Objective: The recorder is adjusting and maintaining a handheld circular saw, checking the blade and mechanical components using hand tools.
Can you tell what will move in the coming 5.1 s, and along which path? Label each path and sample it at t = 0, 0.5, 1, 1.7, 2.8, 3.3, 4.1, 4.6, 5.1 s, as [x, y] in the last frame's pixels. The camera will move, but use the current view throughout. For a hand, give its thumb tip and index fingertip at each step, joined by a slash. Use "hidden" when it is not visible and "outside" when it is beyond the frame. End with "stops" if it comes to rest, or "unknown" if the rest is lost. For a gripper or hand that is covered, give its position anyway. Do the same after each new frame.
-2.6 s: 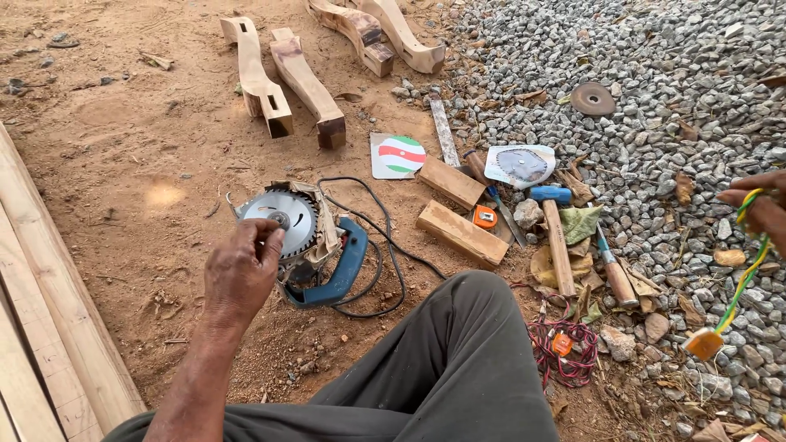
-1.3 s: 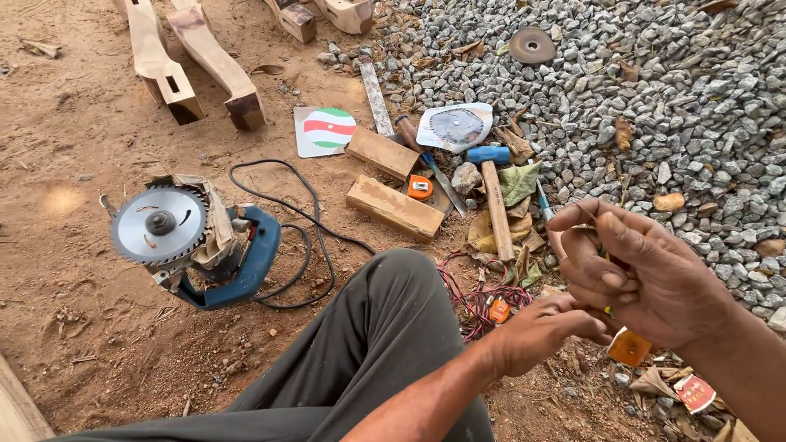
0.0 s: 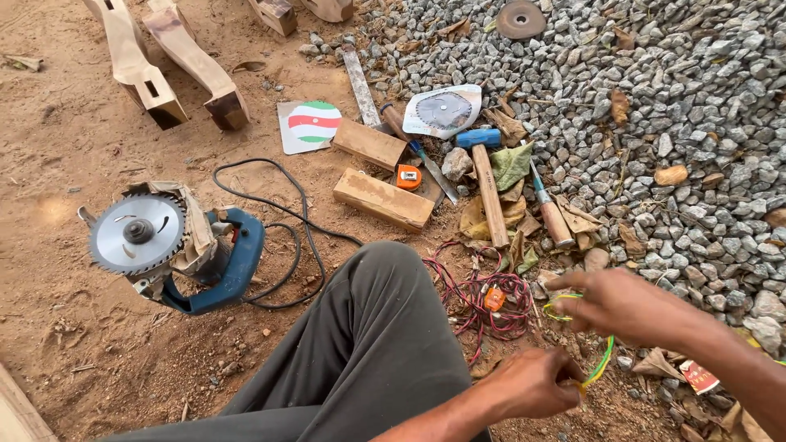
orange socket on green-yellow cord: [582, 386] [555, 333] [588, 291] [519, 249] [414, 278] [422, 279] [427, 277] [423, 291] [405, 296]
orange plug with red-black twisted wire: [494, 298] [506, 299] [507, 302] [388, 230] [368, 291] [380, 293] [388, 281] [394, 299] [390, 296]
left hand: [572, 394]/[574, 380] [499, 299]/[495, 289] [496, 292]/[484, 286] [356, 219]/[361, 207] [354, 300]/[350, 285] [363, 300]/[358, 286] [368, 311]/[359, 256] [369, 334]/[359, 281] [351, 321]/[351, 284]
right hand: [563, 300]/[559, 291] [567, 333]/[554, 324] [602, 310]/[598, 282] [529, 271]/[521, 232] [429, 296]/[409, 261] [439, 297]/[421, 263] [443, 296]/[428, 261] [440, 309]/[421, 276] [414, 315]/[401, 283]

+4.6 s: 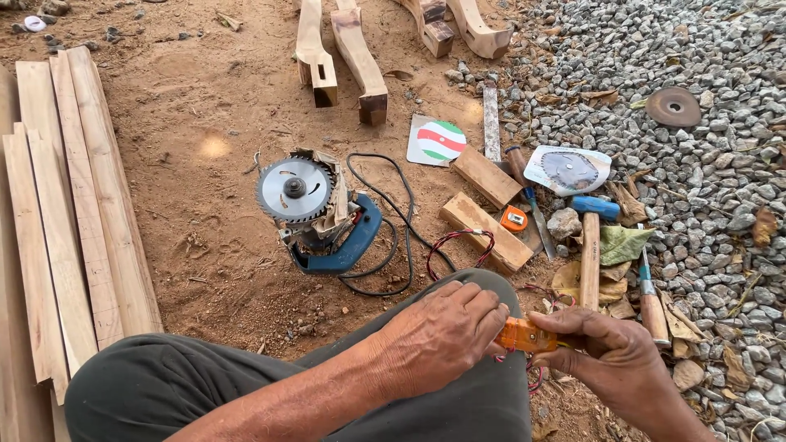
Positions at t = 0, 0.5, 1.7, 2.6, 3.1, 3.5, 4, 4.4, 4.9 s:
blue circular saw: [318, 214] [318, 214] [318, 214] [318, 214] [318, 214] [323, 218] [330, 213] [293, 186] [246, 185]
orange socket on green-yellow cord: [537, 336] [521, 334] [514, 323] hidden hidden hidden hidden hidden hidden
orange plug with red-black twisted wire: [507, 333] [497, 328] [486, 322] [463, 250] stops
left hand: [501, 358]/[501, 307] [481, 339]/[491, 306] [480, 317]/[470, 344] [387, 357]/[377, 345] [210, 291]/[184, 299] [263, 316]/[241, 318] [295, 226]/[311, 232] [273, 187]/[303, 201] [235, 184]/[270, 181]
right hand: [550, 360]/[539, 322] [525, 356]/[520, 321] [530, 345]/[518, 309] [653, 323]/[639, 311] [529, 240]/[523, 240] [404, 207]/[381, 223] [402, 204]/[378, 212] [387, 183]/[357, 190] [376, 178]/[344, 194]

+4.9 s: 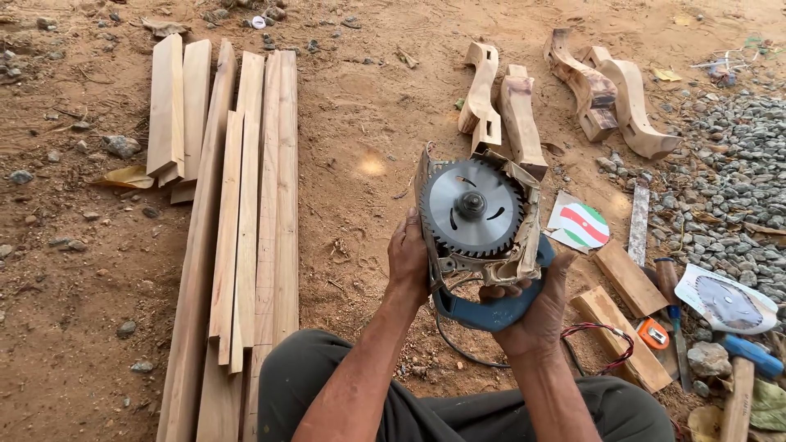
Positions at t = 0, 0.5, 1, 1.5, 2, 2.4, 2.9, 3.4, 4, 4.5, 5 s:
blue circular saw: [481, 238] [484, 239] [488, 241] [491, 243] [492, 246] [493, 246] [499, 247] stops
left hand: [409, 212]/[434, 216] [414, 214]/[438, 220] [419, 218]/[442, 226] [424, 219]/[446, 228] [426, 220]/[447, 229] [427, 220]/[445, 226] [430, 221]/[449, 230] stops
right hand: [576, 256]/[532, 260] [576, 261]/[531, 263] [577, 268]/[536, 266] [582, 272]/[539, 279] [577, 270]/[538, 273] [572, 269]/[539, 277] [575, 268]/[536, 268] [574, 273]/[534, 272] [574, 274]/[536, 273] [575, 274]/[539, 277] [573, 274]/[542, 282]

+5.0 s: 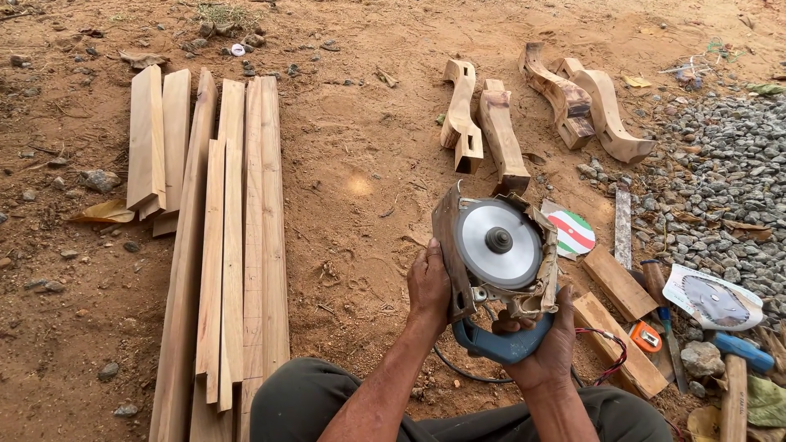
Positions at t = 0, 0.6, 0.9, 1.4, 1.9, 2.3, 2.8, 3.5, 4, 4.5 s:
blue circular saw: [497, 270] [502, 270] [504, 269] [538, 254] [537, 281] [508, 282] [480, 285] [475, 285] [488, 294] [472, 303]
left hand: [430, 244]/[449, 253] [432, 244]/[452, 252] [432, 242]/[456, 252] [442, 239]/[465, 251] [427, 218]/[422, 216] [444, 270]/[437, 264] [429, 258]/[424, 252] [429, 239]/[410, 241] [432, 224]/[417, 244] [454, 225]/[426, 268]
right hand: [570, 289]/[540, 299] [582, 287]/[543, 289] [595, 289]/[556, 292] [631, 268]/[593, 264] [550, 293]/[551, 290] [485, 305]/[507, 291] [452, 287]/[473, 277] [463, 298]/[482, 293] [484, 340]/[503, 318] [467, 348]/[487, 321]

